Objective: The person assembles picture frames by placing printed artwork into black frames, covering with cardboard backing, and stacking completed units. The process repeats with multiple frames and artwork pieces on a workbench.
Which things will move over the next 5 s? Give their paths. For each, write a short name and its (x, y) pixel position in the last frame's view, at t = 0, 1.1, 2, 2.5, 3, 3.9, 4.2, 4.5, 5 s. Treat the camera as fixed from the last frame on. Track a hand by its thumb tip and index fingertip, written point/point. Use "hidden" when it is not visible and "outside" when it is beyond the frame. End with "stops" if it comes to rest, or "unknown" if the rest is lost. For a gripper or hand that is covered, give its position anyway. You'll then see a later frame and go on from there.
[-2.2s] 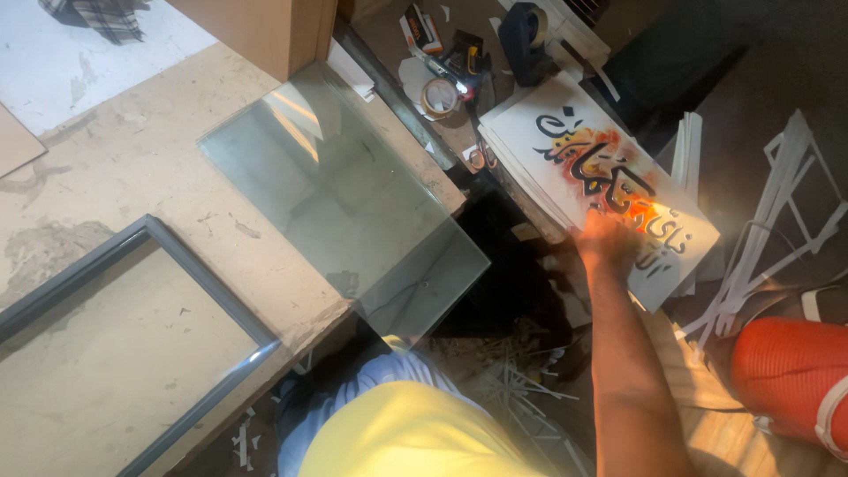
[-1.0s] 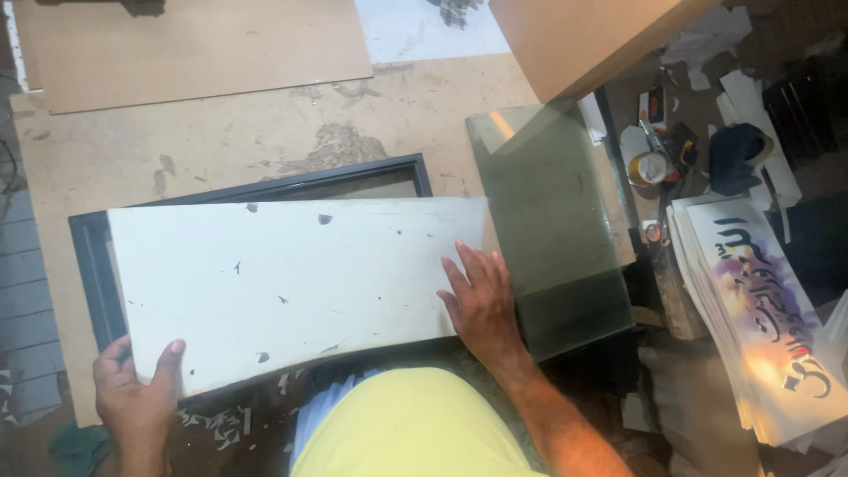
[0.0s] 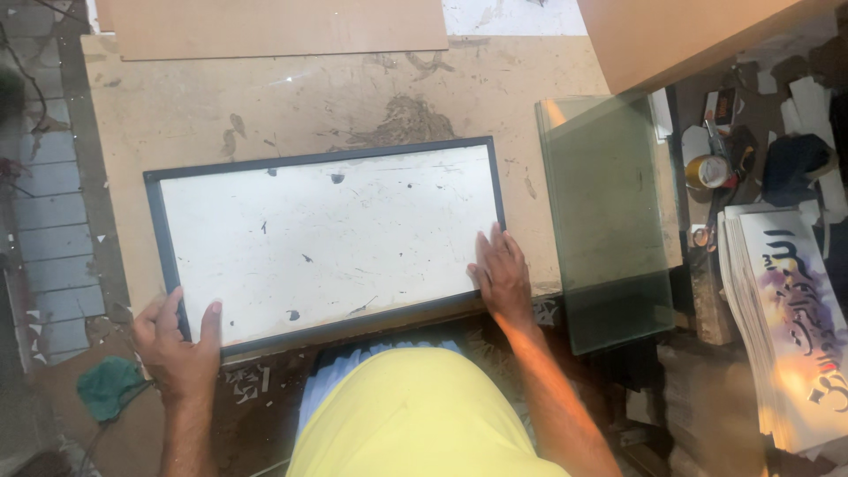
brown backing board: hidden hidden hidden hidden outside (328, 272) (327, 267) (336, 261) (340, 255)
left hand: (217, 310)/(178, 298) (232, 360)/(156, 316) unknown
right hand: (471, 267)/(481, 234) (492, 296)/(507, 263) outside unknown

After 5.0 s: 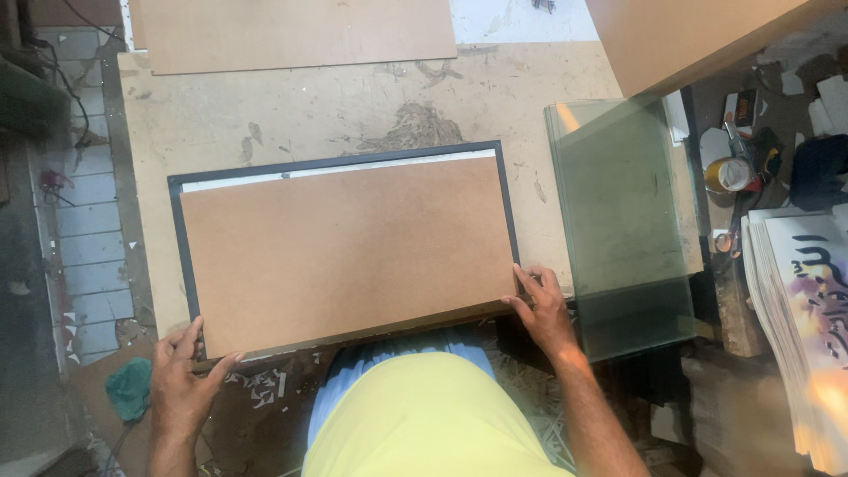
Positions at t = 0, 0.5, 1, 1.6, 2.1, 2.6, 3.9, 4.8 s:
black picture frame: (347, 249) (347, 249) (347, 249) (347, 249) (347, 249) (347, 249) (331, 184) (310, 75)
brown backing board: (348, 256) (348, 246) (348, 246) (347, 244) (345, 246) (345, 246) (329, 180) (310, 73)
left hand: (239, 357)/(197, 317) (242, 351)/(199, 316) (241, 341)/(195, 311) (377, 262)/(366, 225) (300, 253)/(260, 217) (263, 259)/(211, 228) (167, 257)/(153, 235) (203, 198)/(176, 178)
right hand: (505, 299)/(514, 265) (503, 291)/(516, 261) (503, 284)/(519, 261) (387, 278)/(385, 236) (458, 246)/(481, 205) (466, 247)/(488, 210) (515, 199)/(511, 185) (535, 165)/(545, 147)

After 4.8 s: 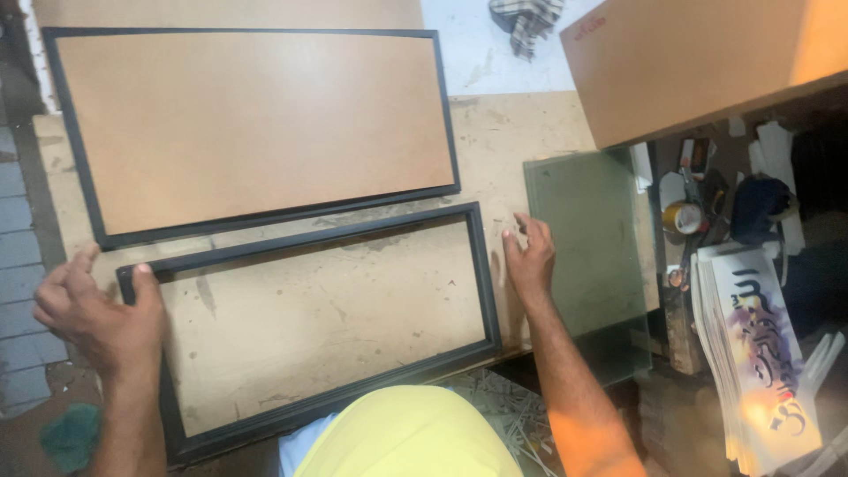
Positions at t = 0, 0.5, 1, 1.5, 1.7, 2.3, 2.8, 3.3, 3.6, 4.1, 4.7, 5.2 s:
clear glass pane: (590, 265) (590, 265) (576, 283) (646, 327) (670, 349) (398, 349) (317, 319) (331, 312) (326, 339) (327, 332) (314, 320) (314, 321)
left hand: (143, 282)/(107, 264) (394, 409)/(395, 380) (409, 415)/(410, 383) (430, 403)/(409, 365) (419, 393)/(392, 357) (224, 400)/(197, 366) (160, 402)/(129, 374) (125, 408)/(107, 375) outside/(56, 412) (92, 427)/(79, 385) (166, 393)/(132, 363) (169, 387)/(131, 360)
right hand: (510, 233)/(521, 216) (603, 401)/(613, 410) (600, 411)/(593, 409) (766, 470)/(757, 459) outside (595, 383)/(597, 350) (485, 320)/(489, 292) (510, 307)/(521, 280) (581, 316)/(542, 271) (516, 306)/(508, 283) (476, 298)/(477, 273) (472, 299)/(476, 274)

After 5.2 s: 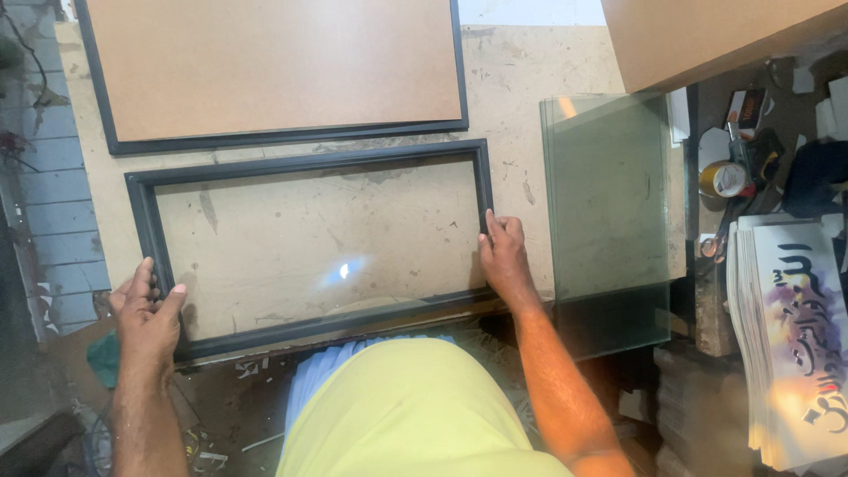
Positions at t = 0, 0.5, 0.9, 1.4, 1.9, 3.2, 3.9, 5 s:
purple calligraphy print: (804, 331) (804, 331) (804, 331) (804, 331) (804, 331) (809, 221) (370, 258) (340, 250)
left hand: (183, 292)/(150, 263) (180, 297)/(148, 273) (170, 296)/(128, 270) (261, 218)/(236, 189) (483, 238)/(492, 207) (461, 282)/(451, 247) (222, 305)/(220, 293) (200, 334)/(167, 318)
right hand: (482, 239)/(489, 213) (462, 248)/(486, 216) (482, 262)/(499, 237) (493, 277)/(501, 263) (515, 288)/(528, 272) (823, 362)/(821, 363) (487, 268)/(504, 237) (494, 298)/(513, 277)

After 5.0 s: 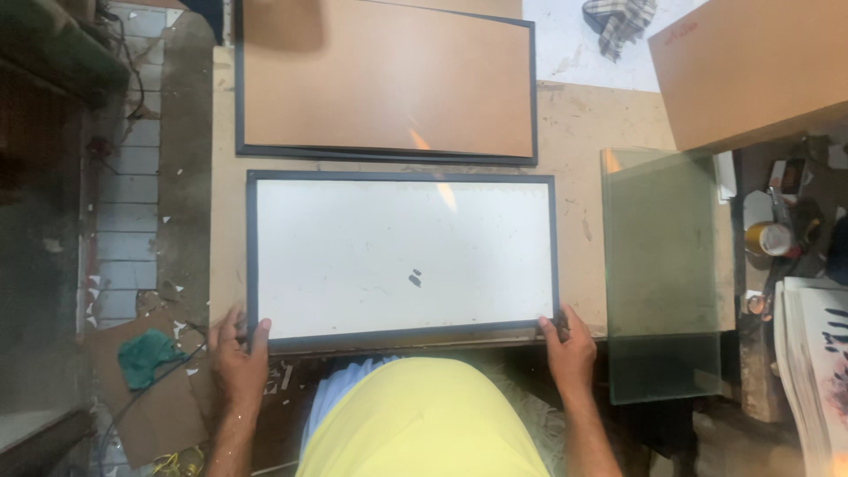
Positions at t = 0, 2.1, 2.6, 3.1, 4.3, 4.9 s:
purple calligraphy print: (404, 258) (464, 263) (464, 263) (464, 263) hidden hidden
brown backing board: hidden hidden outside (568, 168) (404, 258) (402, 258)

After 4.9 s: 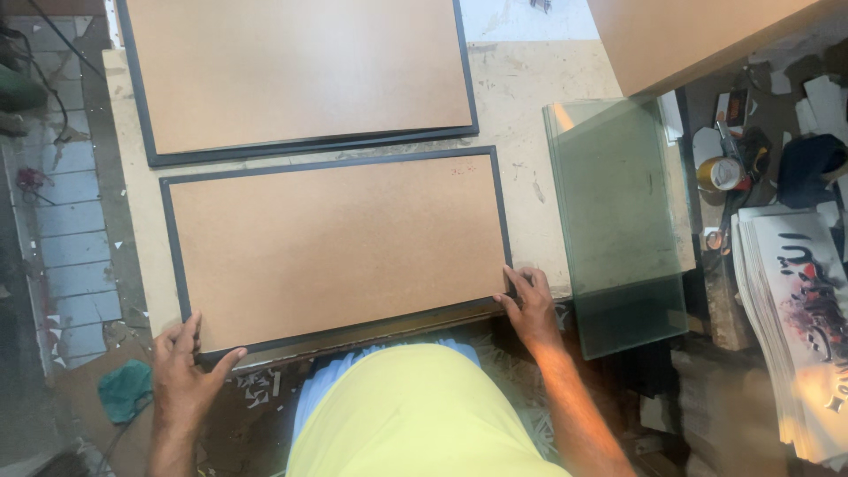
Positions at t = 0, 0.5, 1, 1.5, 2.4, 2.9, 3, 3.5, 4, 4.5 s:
black picture frame: (339, 252) (339, 252) (339, 252) (343, 255) (312, 125) (297, 67) (298, 67) (304, 62) stops
brown backing board: (339, 252) (342, 248) (339, 248) (341, 254) (311, 122) (297, 65) (298, 65) (304, 59) stops
left hand: (243, 353)/(198, 312) (347, 260)/(324, 221) (272, 251)/(237, 218) (196, 303)/(176, 296) (136, 172)/(119, 149) (145, 100)/(128, 75) (147, 101)/(130, 75) (204, 157)/(139, 115) (361, 314)/(363, 292) (380, 324)/(377, 298)
right hand: (497, 299)/(508, 268) (359, 277)/(373, 219) (417, 253)/(437, 206) (497, 257)/(509, 241) (494, 140)/(496, 120) (463, 88)/(466, 64) (464, 88)/(467, 64) (499, 144)/(516, 126) (625, 335)/(631, 341) (619, 347)/(611, 345)

